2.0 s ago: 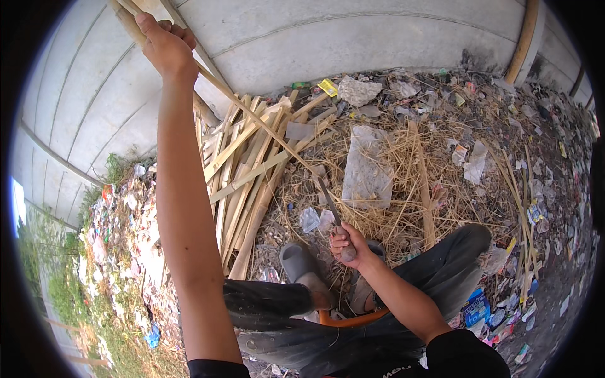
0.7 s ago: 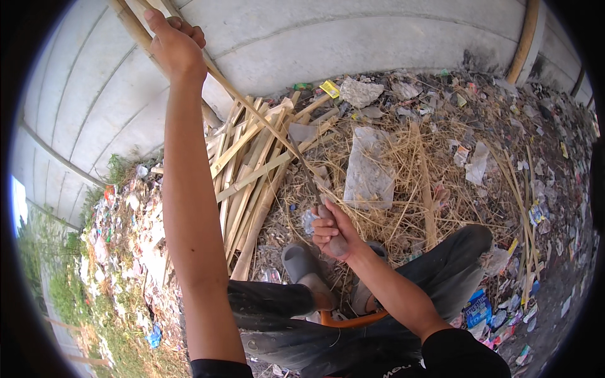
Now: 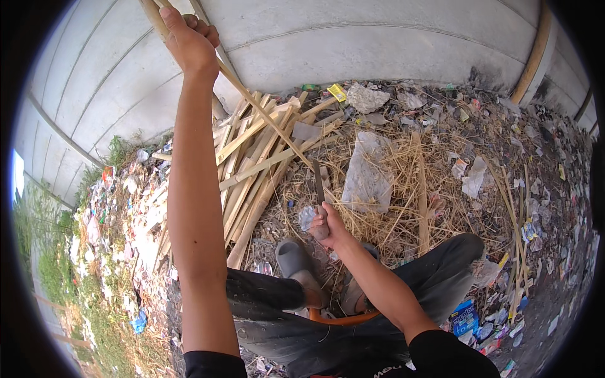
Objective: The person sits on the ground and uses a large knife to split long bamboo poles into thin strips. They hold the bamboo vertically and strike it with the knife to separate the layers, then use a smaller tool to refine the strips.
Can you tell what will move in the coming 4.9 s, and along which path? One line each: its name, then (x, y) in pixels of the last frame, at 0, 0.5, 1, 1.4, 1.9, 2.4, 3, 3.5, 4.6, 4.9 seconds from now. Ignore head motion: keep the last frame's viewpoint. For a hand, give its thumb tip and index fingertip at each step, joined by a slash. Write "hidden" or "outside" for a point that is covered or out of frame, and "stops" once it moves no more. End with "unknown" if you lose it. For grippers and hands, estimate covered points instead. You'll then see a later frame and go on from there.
long bamboo strip: (246, 94) (231, 100) (227, 105) (233, 95) (242, 93) (265, 89) (276, 83) (291, 80) (283, 82) (282, 83)
large knife with wooden handle: (320, 195) (313, 189) (302, 181) (303, 172) (348, 131) (345, 176) (353, 167) (342, 166) (343, 187) (371, 154)
left hand: (166, 8)/(198, 26) (145, 29)/(181, 40) (137, 36)/(172, 50) (149, 23)/(186, 41) (155, 16)/(193, 36) outside/(213, 23) outside/(240, 10) outside/(251, 8) unknown
right hand: (326, 201)/(320, 208) (320, 197)/(315, 208) (311, 188)/(307, 200) (312, 177)/(306, 190) (337, 161)/(346, 151) (344, 200)/(350, 182) (348, 198)/(357, 187) (342, 205)/(353, 191) (341, 212)/(346, 193) (349, 208)/(362, 175)

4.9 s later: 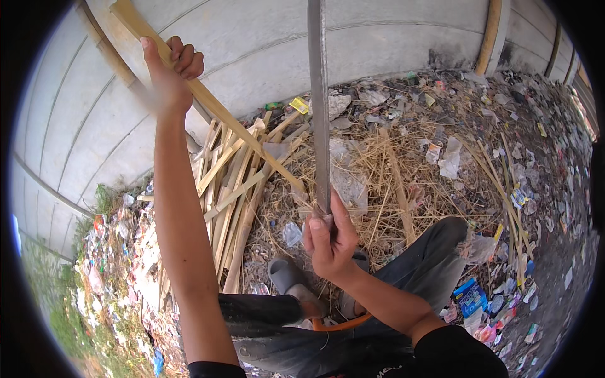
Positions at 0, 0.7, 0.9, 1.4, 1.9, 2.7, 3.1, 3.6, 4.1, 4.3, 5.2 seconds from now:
long bamboo strip: (225, 117) (215, 113) (218, 117) (220, 118) (234, 119) (230, 118) (235, 117) (237, 108) (235, 107) (233, 110) (225, 114)
large knife with wooden handle: (322, 165) (291, 208) (300, 173) (323, 204) (319, 217) (318, 141) (395, 50) (309, 162) (310, 161) (474, 62) (324, 223)
left hand: (143, 35)/(174, 60) (141, 39)/(167, 63) (141, 38)/(165, 66) (147, 33)/(171, 65) (168, 23)/(191, 53) (177, 15)/(183, 38) (163, 30)/(183, 48) (169, 24)/(195, 53) (167, 25)/(192, 53) (164, 32)/(192, 57) (151, 39)/(184, 63)
right hand: (311, 221)/(318, 187) (299, 230)/(302, 212) (308, 205)/(310, 180) (325, 225)/(326, 208) (324, 232)/(323, 218) (347, 186)/(339, 143) (445, 79)/(396, 36) (331, 170)/(319, 155) (344, 183)/(327, 167) (479, 130)/(424, 81) (325, 227)/(323, 226)

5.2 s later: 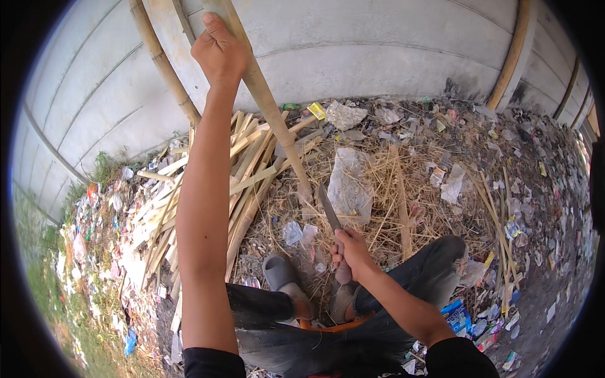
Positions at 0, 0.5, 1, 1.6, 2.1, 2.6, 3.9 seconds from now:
long bamboo strip: (265, 102) (270, 102) (269, 98) (251, 96) (234, 90) (227, 83) (257, 80)
large knife with wooden handle: (335, 225) (351, 160) (450, 113) (356, 227) (351, 241) (356, 219) (561, 72)
left hand: (212, 10)/(234, 44) (214, 11)/(234, 42) (220, 11)/(241, 42) (211, 20)/(218, 42) outside outside outside
right hand: (336, 228)/(332, 227) (349, 211)/(346, 191) (415, 162)/(401, 124) (361, 251)/(357, 242) (358, 262)/(353, 256) (363, 250)/(358, 235) (532, 94)/(449, 56)

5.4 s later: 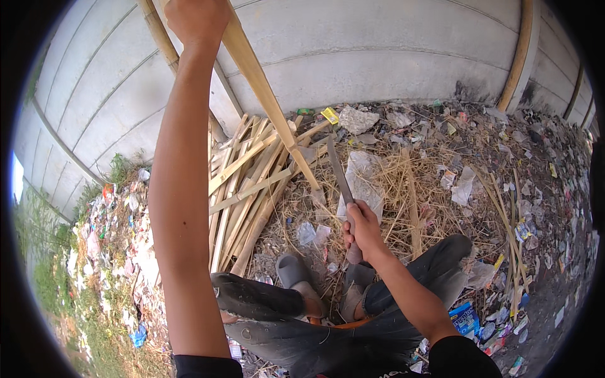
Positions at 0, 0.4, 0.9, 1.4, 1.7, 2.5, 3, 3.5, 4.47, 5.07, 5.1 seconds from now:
long bamboo strip: (265, 94) (272, 94) (265, 97) (259, 103) (260, 99) (264, 102) (264, 104) (254, 98) (250, 105) (256, 113) (259, 114)
large knife with wooden handle: (345, 191) (336, 160) (368, 142) (347, 173) (313, 201) (327, 151) (323, 187) (314, 202) (340, 214) (340, 221) (343, 221)
left hand: outside outside outside outside outside outside outside outside (153, 2)/(160, 13) outside/(167, 0) outside
right hand: (350, 201)/(346, 201) (335, 209)/(330, 201) (341, 194)/(339, 175) (343, 201)/(339, 191) (321, 212)/(319, 211) (330, 182)/(325, 170) (323, 210)/(321, 205) (312, 215)/(311, 214) (331, 219)/(334, 217) (336, 231)/(336, 234) (337, 231)/(337, 234)

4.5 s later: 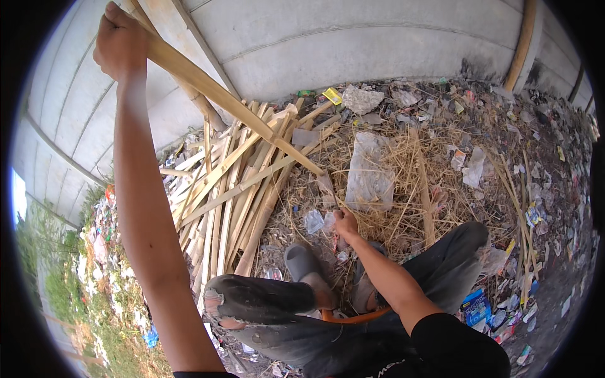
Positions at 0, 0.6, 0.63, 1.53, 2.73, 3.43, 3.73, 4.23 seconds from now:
long bamboo strip: (227, 102) (232, 110) (236, 111) (201, 192) (178, 157) (174, 121) (223, 108) (245, 114)
large knife with wooden handle: (337, 204) (338, 212) (342, 211) (349, 219) stops
left hand: (110, 10)/(120, 20) outside/(124, 6) outside/(125, 4) (250, 179)/(236, 179) (171, 172)/(176, 169) (172, 118)/(183, 119) (220, 98)/(219, 103) (245, 107)/(242, 118)
right hand: (329, 210)/(331, 208) (335, 223)/(335, 226) (336, 223)/(336, 225) (353, 229)/(350, 231) stops

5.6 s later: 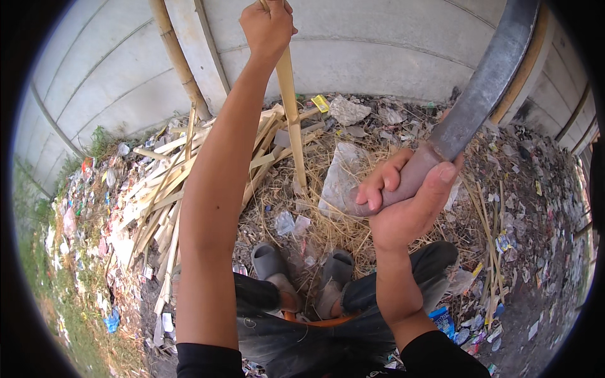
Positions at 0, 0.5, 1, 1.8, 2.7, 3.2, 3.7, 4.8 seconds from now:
long bamboo strip: (287, 90) (291, 90) (276, 94) (288, 95) (289, 90) (273, 96) (274, 97) (283, 100)
large knife with wooden handle: (458, 128) (463, 121) (417, 117) (351, 91) (349, 77) (422, 101) (408, 113) (407, 142)
left hand: outside/(286, 14) outside/(287, 15) outside/(270, 19) outside/(287, 19) outside/(290, 22) outside/(252, 22) outside/(264, 18) outside/(275, 19)
right hand: (429, 163)/(415, 125) (441, 160)/(413, 132) (424, 151)/(391, 142) (313, 115)/(324, 117) (319, 98)/(329, 97) (418, 119)/(378, 138) (409, 139)/(365, 159) (395, 172)/(346, 187)

